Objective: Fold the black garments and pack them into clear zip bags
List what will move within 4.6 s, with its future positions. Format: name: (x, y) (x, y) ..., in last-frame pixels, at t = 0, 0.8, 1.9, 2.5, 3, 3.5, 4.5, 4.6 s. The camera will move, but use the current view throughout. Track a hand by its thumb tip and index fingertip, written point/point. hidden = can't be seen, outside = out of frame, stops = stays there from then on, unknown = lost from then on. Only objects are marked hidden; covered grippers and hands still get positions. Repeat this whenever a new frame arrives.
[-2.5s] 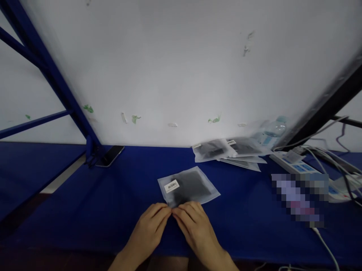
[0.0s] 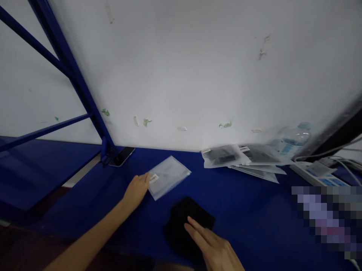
clear zip bag with barcode label: (169, 177) (140, 161) stops
black garment: (188, 224) (188, 227) (196, 200) (198, 204) (196, 223) (196, 214) (195, 199) (193, 209)
left hand: (142, 183)/(150, 178) (171, 222)/(170, 224) (157, 190)/(155, 189) (137, 225)/(147, 225) (140, 232)/(150, 227) (163, 212)/(173, 197) unknown
right hand: (206, 244)/(184, 222) (186, 237)/(186, 219) (249, 190)/(252, 185) (250, 214)/(246, 209) (250, 223)/(242, 217) (214, 185)/(206, 169) (224, 189)/(221, 179) (227, 182)/(225, 175)

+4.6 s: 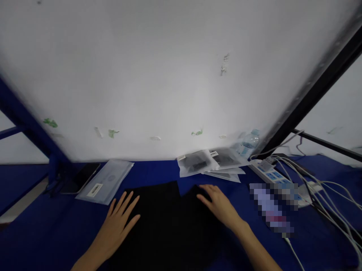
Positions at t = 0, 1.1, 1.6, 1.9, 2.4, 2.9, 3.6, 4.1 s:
clear zip bag with barcode label: (196, 162) (153, 204) (145, 220) (153, 221) (153, 229) (159, 224) (160, 233) (161, 231)
black garment: (196, 162) (154, 204) (155, 213) (155, 218) (156, 228) (162, 227) (165, 231) (171, 230)
left hand: (137, 215)/(140, 196) (145, 207)/(143, 186) (185, 221)/(187, 217) (165, 232)/(168, 233) outside (145, 258)/(145, 258) (130, 234)/(128, 245) (135, 223)/(136, 238)
right hand: (201, 192)/(199, 185) (175, 198)/(174, 199) (181, 219)/(179, 216) (186, 222)/(184, 222) (188, 227)/(185, 227) (189, 224)/(187, 225) (173, 238)/(159, 227) (171, 241)/(157, 227)

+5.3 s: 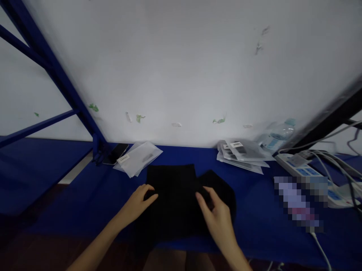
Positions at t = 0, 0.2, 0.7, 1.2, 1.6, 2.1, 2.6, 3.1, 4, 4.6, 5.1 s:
black garment: (178, 202) (181, 199) (185, 196) (183, 203) (187, 209) (183, 208) (192, 200) (194, 195) (192, 201) stops
clear zip bag with barcode label: (249, 150) (249, 150) (249, 150) (249, 150) (249, 150) (249, 150) (249, 150) (249, 150) (243, 150) (186, 183) (185, 183)
black garment: hidden hidden hidden hidden hidden hidden hidden hidden (244, 151) (186, 184) (185, 185)
left hand: (157, 193)/(156, 193) (157, 198)/(155, 195) (147, 176)/(149, 173) (147, 178)/(147, 178) (141, 248)/(148, 251) (140, 192)/(150, 183) (168, 178)/(172, 179) (191, 175)/(196, 166) (178, 181)/(180, 188) (179, 198)/(178, 208) (175, 198)/(167, 214)
right hand: (198, 194)/(197, 189) (202, 197)/(211, 179) (224, 180)/(224, 181) (214, 174)/(212, 175) (239, 216)/(235, 210) (218, 189)/(212, 183) (215, 168)/(213, 168) (209, 183)/(209, 169) (228, 154)/(229, 161) (189, 191)/(190, 200) (209, 173)/(210, 182)

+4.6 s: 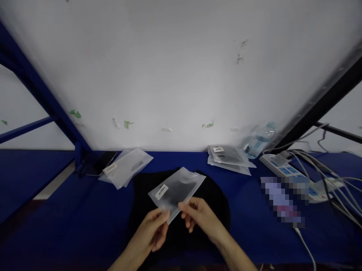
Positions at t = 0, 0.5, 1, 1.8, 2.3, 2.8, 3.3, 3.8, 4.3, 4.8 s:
clear zip bag with barcode label: (177, 192) (175, 193) (176, 192) (172, 189) (125, 168) stops
black garment: (177, 193) (176, 195) (176, 196) (169, 196) (171, 211) (170, 206) (170, 202) (175, 206) (179, 214) (174, 217)
left hand: (170, 209)/(170, 220) (166, 210)/(158, 229) (170, 206)/(163, 222) (148, 174)/(153, 172) (107, 156)/(105, 153) (156, 210)/(153, 214) (149, 198)/(150, 197) (140, 188)/(143, 185) (124, 241)/(136, 238) (129, 232)/(139, 225)
right hand: (180, 201)/(182, 209) (200, 180)/(202, 189) (188, 203)/(180, 190) (190, 211)/(174, 194) (163, 240)/(164, 212) (187, 197)/(185, 193) (194, 191)/(190, 185) (206, 179)/(205, 174) (223, 214)/(222, 210) (206, 196)/(202, 194)

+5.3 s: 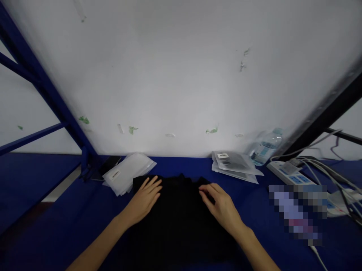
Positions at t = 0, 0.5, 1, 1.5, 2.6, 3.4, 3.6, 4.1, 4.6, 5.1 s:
black garment: (178, 222) (188, 218) (182, 226) (182, 226) (182, 226) (182, 226) (182, 226) (182, 226) (182, 226) hidden
clear zip bag with barcode label: (234, 163) (234, 163) (235, 161) (187, 197) (179, 206) (177, 209) (173, 207) (128, 171) stops
black garment: hidden hidden (235, 162) (188, 195) (180, 207) (178, 212) (172, 214) (176, 218) (172, 212) (173, 208)
left hand: (159, 193)/(165, 186) (180, 192)/(183, 178) (161, 256)/(170, 223) (167, 214)/(177, 225) (167, 221)/(159, 239) (169, 216)/(173, 233) (157, 197)/(166, 202) (116, 163)/(117, 163) (158, 219)/(155, 221) (151, 207)/(151, 205)
right hand: (202, 192)/(198, 189) (205, 188)/(202, 182) (227, 163)/(228, 168) (188, 205)/(184, 209) (197, 216)/(192, 216) (188, 218)/(178, 209) (189, 223)/(176, 210) (180, 243)/(169, 226) (189, 205)/(187, 200) (196, 195)/(193, 187)

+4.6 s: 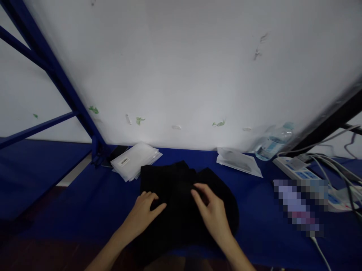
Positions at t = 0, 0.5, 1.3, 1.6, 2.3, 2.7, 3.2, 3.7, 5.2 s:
black garment: (178, 197) (179, 193) (186, 210) (186, 211) (184, 207) (189, 206) stops
clear zip bag with black garment: (239, 161) (239, 161) (239, 161) (239, 161) (239, 161) (239, 161) (240, 159) (228, 150) (169, 198)
left hand: (165, 203)/(161, 205) (158, 192)/(158, 191) (135, 220)/(143, 216) (134, 256)/(145, 248) (165, 178)/(167, 168) (185, 187)/(188, 174) (175, 223)/(184, 201) (179, 229)/(185, 207) (162, 208)/(150, 230)
right hand: (194, 192)/(192, 187) (200, 184)/(198, 176) (231, 197)/(229, 192) (237, 214)/(232, 210) (204, 177)/(196, 172) (211, 180)/(203, 172) (234, 167)/(233, 160) (241, 161)/(238, 159) (192, 196)/(189, 195)

